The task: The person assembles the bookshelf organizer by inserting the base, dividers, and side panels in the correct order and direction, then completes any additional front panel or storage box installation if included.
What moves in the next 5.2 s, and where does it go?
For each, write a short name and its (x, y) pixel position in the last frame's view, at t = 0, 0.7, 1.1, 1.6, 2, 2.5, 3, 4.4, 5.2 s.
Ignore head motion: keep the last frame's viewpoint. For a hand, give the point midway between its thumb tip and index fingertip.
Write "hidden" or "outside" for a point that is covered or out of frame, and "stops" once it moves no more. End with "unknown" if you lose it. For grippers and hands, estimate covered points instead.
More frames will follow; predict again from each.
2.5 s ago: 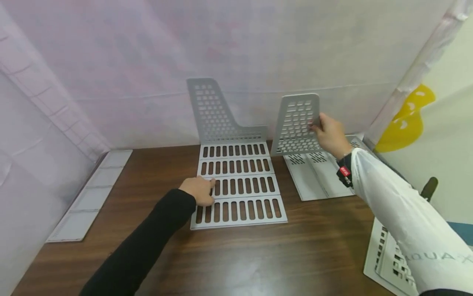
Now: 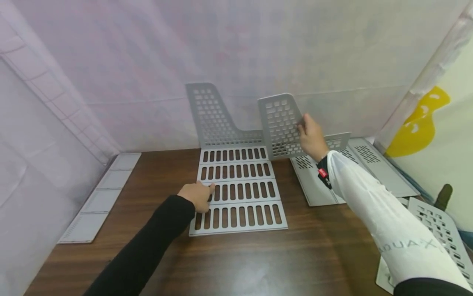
right hand: (296, 124) (306, 140) (303, 141) (295, 135) (290, 137) (277, 143) (301, 134) (329, 135) (327, 144)

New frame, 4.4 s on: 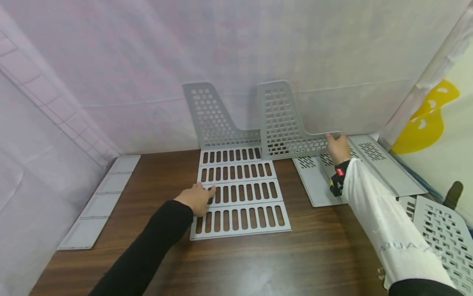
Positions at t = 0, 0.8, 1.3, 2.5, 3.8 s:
left hand: (210, 197) (212, 200) (237, 187) (259, 185) unknown
right hand: (332, 133) (330, 143) stops

